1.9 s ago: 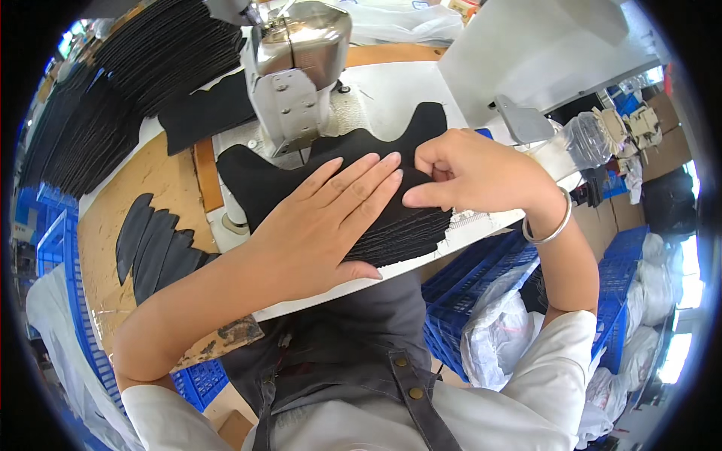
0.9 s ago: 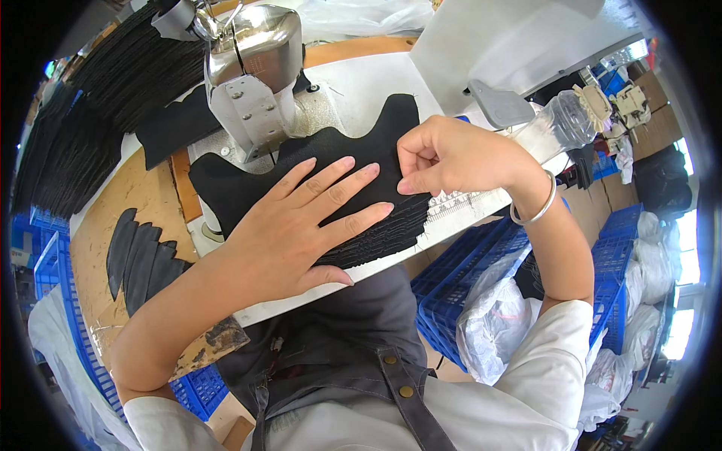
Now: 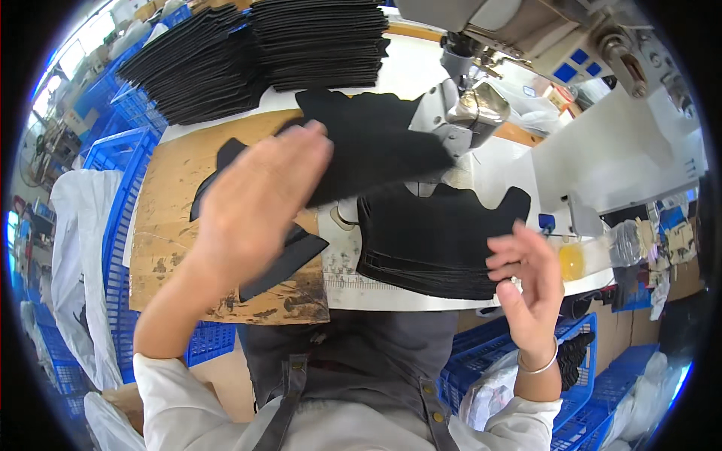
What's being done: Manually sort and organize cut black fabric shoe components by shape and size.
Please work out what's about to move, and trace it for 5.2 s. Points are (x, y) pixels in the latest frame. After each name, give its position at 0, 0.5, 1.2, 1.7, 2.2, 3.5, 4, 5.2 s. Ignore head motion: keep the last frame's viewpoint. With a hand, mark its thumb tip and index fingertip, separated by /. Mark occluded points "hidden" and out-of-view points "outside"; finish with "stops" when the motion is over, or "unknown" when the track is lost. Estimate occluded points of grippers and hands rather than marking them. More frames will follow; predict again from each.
large black notched fabric panel: (355, 158) (373, 114) (361, 110) stops
small black oval fabric piece: (234, 195) (234, 195) (234, 195) (239, 207) (241, 206) (108, 229) (403, 248) (455, 238)
left hand: (291, 188)/(318, 143) (359, 159)/(389, 87) (276, 194)/(274, 181) (270, 209)/(269, 190) (270, 210)/(268, 191) (84, 230)/(93, 228) (290, 209)/(274, 198) (445, 262)/(413, 244)
right hand: (494, 284)/(516, 225) (438, 316)/(432, 293) (330, 313)/(310, 284) (284, 259)/(281, 206) (279, 252)/(283, 208) (279, 217)/(281, 183) (399, 272)/(418, 252) (466, 261)/(472, 241)

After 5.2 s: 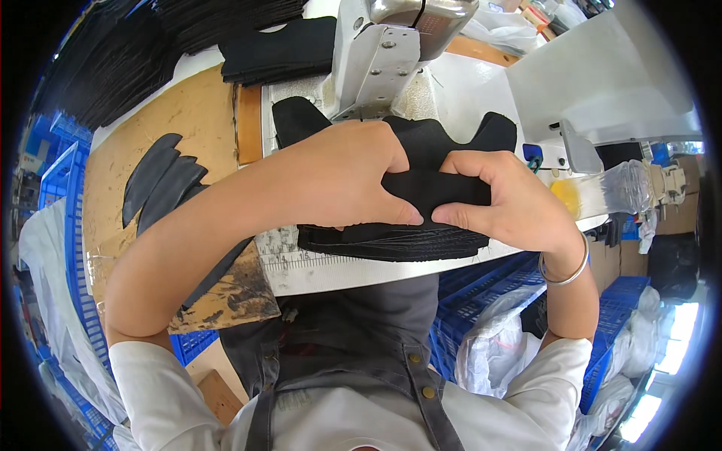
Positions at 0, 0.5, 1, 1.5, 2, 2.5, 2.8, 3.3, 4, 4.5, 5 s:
large black notched fabric panel: (412, 152) (412, 152) (412, 152) (412, 152) (412, 152) (412, 152) (412, 152) (438, 177) (280, 43) (271, 49) (271, 49)
small black oval fabric piece: (417, 195) (411, 195) (386, 198) (404, 201) (424, 201) (424, 200) (424, 204) hidden hidden hidden hidden
left hand: (411, 222)/(367, 202) (398, 204)/(355, 173) (368, 203)/(333, 187) (383, 257)/(437, 167) (389, 295)/(438, 211) (381, 289)/(442, 226) (379, 284)/(445, 226) (417, 233)/(447, 165) (296, 60)/(298, 30) (232, 224)/(229, 204) (208, 225)/(206, 213)
right hand: (439, 218)/(445, 190) (432, 226)/(442, 180) (433, 226)/(450, 185) (431, 222)/(445, 188) (472, 204)/(496, 206) (470, 211)/(495, 204) (477, 222)/(491, 196) (503, 212)/(512, 194) (328, 314)/(306, 306) (263, 289)/(246, 249) (256, 278)/(246, 243)

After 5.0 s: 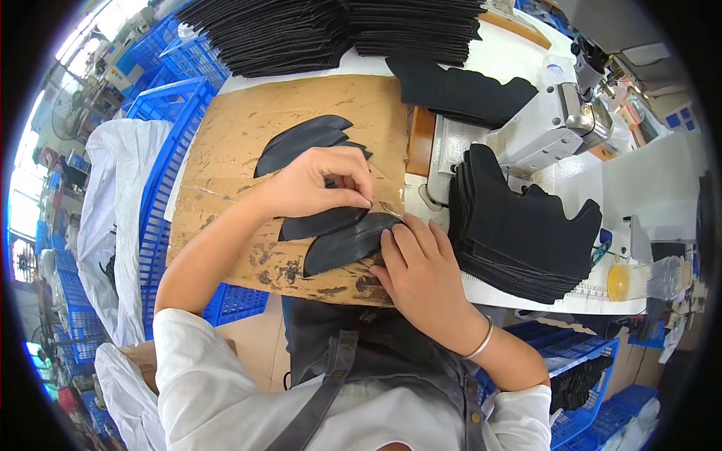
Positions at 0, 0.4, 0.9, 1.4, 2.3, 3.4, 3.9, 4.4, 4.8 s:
small black oval fabric piece: (352, 242) (342, 243) (462, 312) (558, 235) (536, 246) (528, 243) (540, 253) stops
left hand: (362, 209)/(367, 199) (361, 208)/(364, 191) (433, 303)/(450, 259) (548, 232)/(534, 220) (527, 260)/(503, 225) (505, 249)/(498, 223) (491, 309)/(541, 255) unknown
right hand: (380, 271)/(389, 238) (382, 259)/(381, 248) (476, 311)/(481, 297) (562, 245)/(562, 234) (541, 269)/(550, 262) (539, 268)/(557, 266) (563, 261)/(573, 267) (559, 267)/(571, 268) (564, 277)/(577, 259)

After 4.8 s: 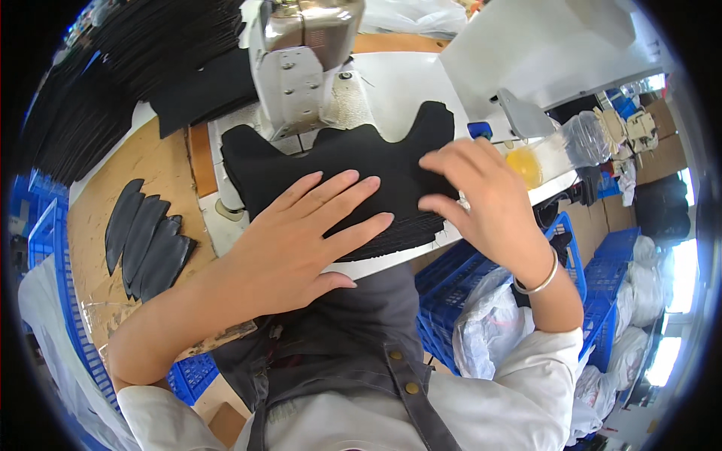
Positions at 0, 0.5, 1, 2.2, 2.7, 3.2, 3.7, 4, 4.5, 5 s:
large black notched fabric panel: (338, 167) (296, 195) (226, 75) (205, 88) stops
small black oval fabric piece: hidden (104, 263) hidden (131, 218) (69, 266) (303, 202) (363, 196) (363, 197) (358, 198) (352, 207)
left hand: (345, 282)/(386, 215) (260, 237)/(279, 173) (242, 92)/(243, 60) (120, 208)/(124, 211) (60, 270)/(50, 256) (271, 217)/(270, 190) (367, 215)/(303, 206) (366, 220)/(301, 203) (360, 218)/(305, 204) (327, 217)/(296, 210)
right hand: (429, 206)/(434, 178) (426, 218)/(427, 189) (352, 260)/(320, 250) (193, 228)/(179, 218) (173, 227)/(154, 208) (332, 207)/(338, 190) (393, 211)/(407, 191) (392, 212)/(405, 190) (385, 219)/(396, 178) (389, 217)/(402, 180)

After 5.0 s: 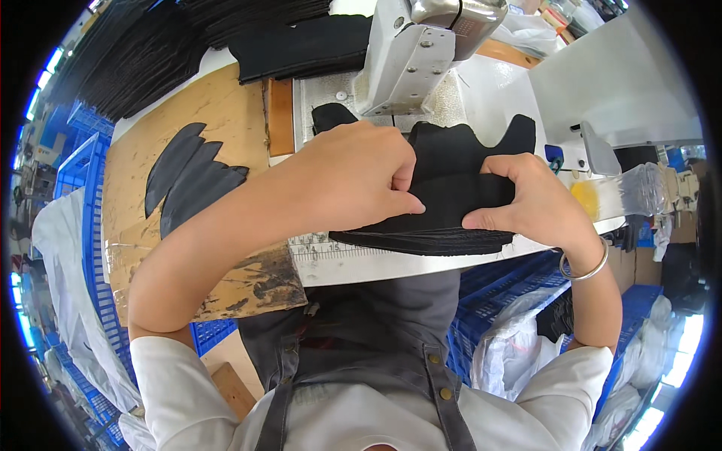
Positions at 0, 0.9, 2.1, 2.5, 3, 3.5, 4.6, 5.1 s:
large black notched fabric panel: (440, 158) (440, 158) (474, 181) (254, 1) (305, 43) stops
small black oval fabric piece: (440, 201) (459, 200) hidden hidden hidden hidden hidden hidden
small black oval fabric piece: hidden hidden hidden hidden hidden hidden (192, 196) (226, 214)
left hand: (414, 205)/(383, 191) (430, 286)/(482, 199) (422, 249)/(459, 199) (192, 57)/(219, 11) (257, 183)/(251, 162) (249, 196)/(238, 188) (178, 253)/(176, 241) (185, 245)/(175, 238)
right hand: (471, 219)/(487, 186) (501, 201)/(518, 204) (539, 207)/(560, 162) (468, 239)/(469, 175) (339, 283)/(306, 265) (285, 181)/(232, 132) (205, 241)/(193, 236) (271, 212)/(255, 210)

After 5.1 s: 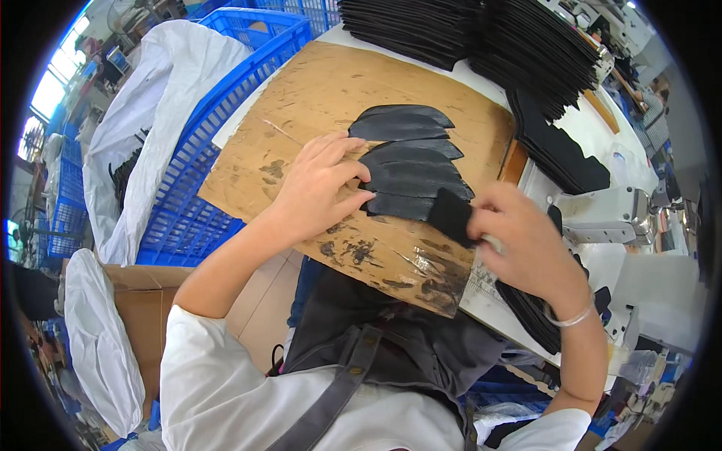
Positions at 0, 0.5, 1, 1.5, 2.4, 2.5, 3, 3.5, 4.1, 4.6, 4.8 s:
small black oval fabric piece: (453, 214) (597, 306) (580, 330) (560, 303) (557, 305) (558, 305) (557, 306) (550, 301) (550, 300) (556, 308) (555, 307)
left hand: (364, 194)/(360, 180) (356, 177)/(369, 159) (517, 261)/(520, 207) (566, 305)/(553, 286) (548, 309)/(550, 280) (549, 308)/(550, 280) (548, 310)/(551, 279) (543, 293)/(540, 269) (540, 293)/(555, 268) (499, 339)/(549, 313) (498, 336)/(544, 317)
right hand: (491, 243)/(490, 236) (608, 330)/(620, 303) (590, 342)/(606, 316) (571, 322)/(576, 299) (557, 322)/(568, 317) (557, 321)/(568, 318) (557, 321)/(570, 315) (551, 324)/(569, 310) (554, 321)/(568, 310) (569, 324)/(574, 331) (568, 325)/(574, 332)

